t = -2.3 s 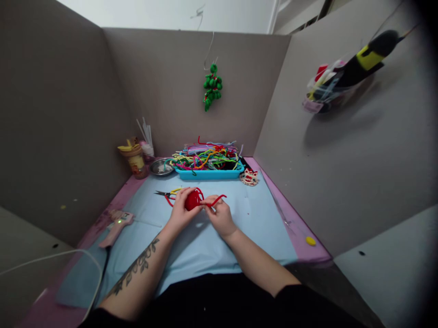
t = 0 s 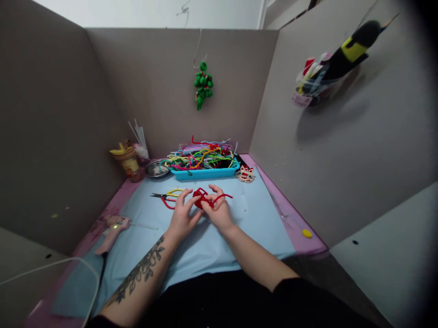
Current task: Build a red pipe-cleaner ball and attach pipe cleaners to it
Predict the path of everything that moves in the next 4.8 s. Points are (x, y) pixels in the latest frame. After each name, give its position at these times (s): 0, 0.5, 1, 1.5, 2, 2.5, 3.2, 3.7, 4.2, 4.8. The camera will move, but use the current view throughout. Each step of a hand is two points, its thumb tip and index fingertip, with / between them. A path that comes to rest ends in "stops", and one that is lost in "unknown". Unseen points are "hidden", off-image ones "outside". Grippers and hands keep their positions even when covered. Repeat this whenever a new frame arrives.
red pipe-cleaner ball: (201, 198) (196, 198) (197, 202) (199, 206) (202, 210) (200, 206) (195, 200) (196, 201) (196, 194) (190, 200)
left hand: (200, 210)/(201, 198) (199, 208)/(200, 203) (199, 210)/(198, 192) (201, 216)/(203, 197) (204, 222)/(205, 196) (203, 217)/(200, 192) (199, 210)/(194, 188) (200, 211)/(191, 188) (197, 203)/(187, 185) (187, 194)/(188, 191)

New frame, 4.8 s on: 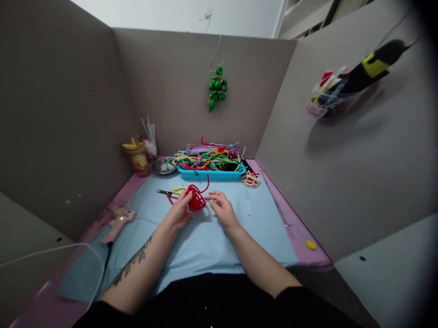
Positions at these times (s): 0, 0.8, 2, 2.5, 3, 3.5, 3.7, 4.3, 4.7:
red pipe-cleaner ball: (196, 199) (200, 199) (208, 205) (202, 203) (196, 200) (196, 199) (198, 202) (199, 206) (201, 206)
left hand: (194, 192)/(194, 190) (207, 210)/(199, 189) (204, 214)/(200, 187) (209, 213)/(206, 192) (203, 205)/(199, 189) (200, 208)/(201, 190) (202, 210)/(202, 192) (204, 214)/(204, 196) (205, 215)/(205, 196)
right hand: (209, 201)/(204, 199) (208, 201)/(209, 198) (212, 197)/(218, 197) (206, 204)/(213, 199) (217, 194)/(216, 196) (213, 199)/(211, 202) (210, 201)/(208, 201) (207, 205)/(206, 209) (211, 199)/(208, 199)

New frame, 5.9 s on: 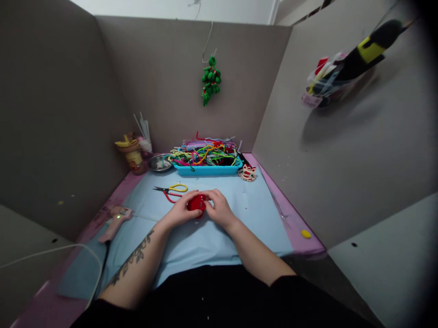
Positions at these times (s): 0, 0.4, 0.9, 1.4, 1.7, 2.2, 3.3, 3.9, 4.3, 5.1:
red pipe-cleaner ball: (198, 204) (196, 203) (197, 203) (198, 206) (197, 206) (194, 199) (191, 193) stops
left hand: (200, 212)/(202, 193) (199, 211)/(201, 193) (201, 212)/(202, 193) (202, 215)/(205, 198) (202, 214)/(204, 196) (199, 206)/(199, 190) (197, 195)/(193, 188) stops
right hand: (206, 202)/(199, 196) (204, 202)/(202, 205) (206, 198)/(203, 202) (205, 201)/(199, 202) (203, 203)/(200, 207) (206, 198)/(200, 197) (194, 203)/(198, 203) (195, 203)/(198, 204) (196, 203)/(198, 204) (202, 200)/(201, 198)

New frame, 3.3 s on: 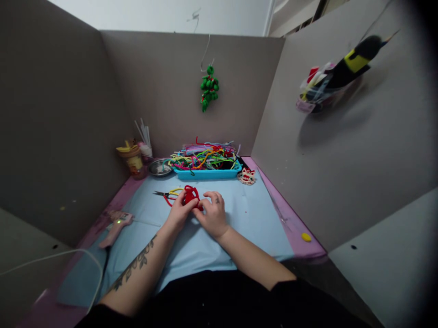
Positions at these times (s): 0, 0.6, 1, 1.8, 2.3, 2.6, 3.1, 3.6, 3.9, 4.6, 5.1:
red pipe-cleaner ball: (191, 197) (191, 196) (191, 196) (191, 196) (199, 204) (199, 205) (197, 203) (190, 197) (199, 206) (196, 202) (193, 201)
left hand: (198, 199)/(194, 192) (198, 200)/(195, 193) (198, 199)/(195, 192) (198, 199)/(194, 192) (205, 212)/(203, 197) (205, 212)/(204, 197) (203, 211)/(201, 194) (196, 199)/(192, 191) (205, 212)/(204, 198) (201, 207)/(199, 192) (198, 205)/(195, 190)
right hand: (195, 207)/(198, 207) (196, 207)/(198, 208) (196, 207)/(198, 208) (202, 204)/(201, 202) (206, 195)/(205, 195) (205, 197)/(204, 199) (206, 201)/(203, 201) (204, 202)/(202, 199) (207, 197)/(204, 194) (205, 204)/(198, 200) (200, 212)/(194, 200)

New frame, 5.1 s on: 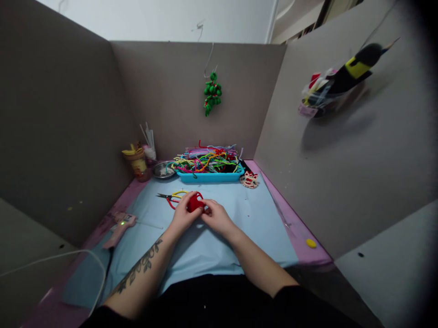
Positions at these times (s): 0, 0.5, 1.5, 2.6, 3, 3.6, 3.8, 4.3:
red pipe-cleaner ball: (196, 203) (192, 199) (199, 204) (203, 209) stops
left hand: (200, 207)/(198, 193) (197, 202)/(191, 189) (205, 211)/(201, 194) (208, 223)/(206, 195) (208, 226)/(209, 202) (209, 222)/(209, 202) (207, 215)/(205, 198) (200, 210)/(204, 199)
right hand: (203, 215)/(196, 202) (206, 213)/(198, 209) (208, 205)/(207, 205) (206, 208)/(208, 213) (206, 209)/(206, 213) (206, 206)/(205, 212) (216, 196)/(210, 200) (210, 207)/(205, 198)

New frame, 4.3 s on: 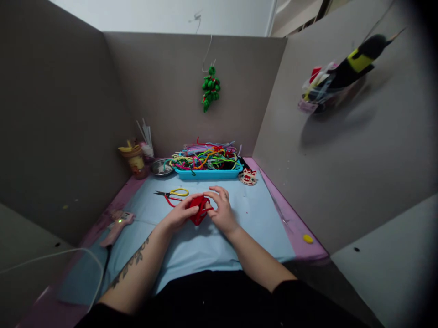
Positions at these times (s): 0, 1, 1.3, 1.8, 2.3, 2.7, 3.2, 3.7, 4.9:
left hand: (198, 207)/(202, 196) (203, 212)/(205, 197) (201, 209)/(202, 194) (201, 206)/(199, 191) (205, 214)/(204, 198) (199, 203)/(196, 191) (202, 209)/(200, 194) (206, 214)/(204, 197) (206, 210)/(202, 191)
right hand: (209, 204)/(203, 196) (210, 211)/(203, 207) (209, 210)/(203, 202) (209, 199)/(208, 202) (223, 191)/(221, 194) (230, 188)/(219, 185) (202, 204)/(201, 206) (213, 193)/(215, 188) (203, 199)/(202, 200)

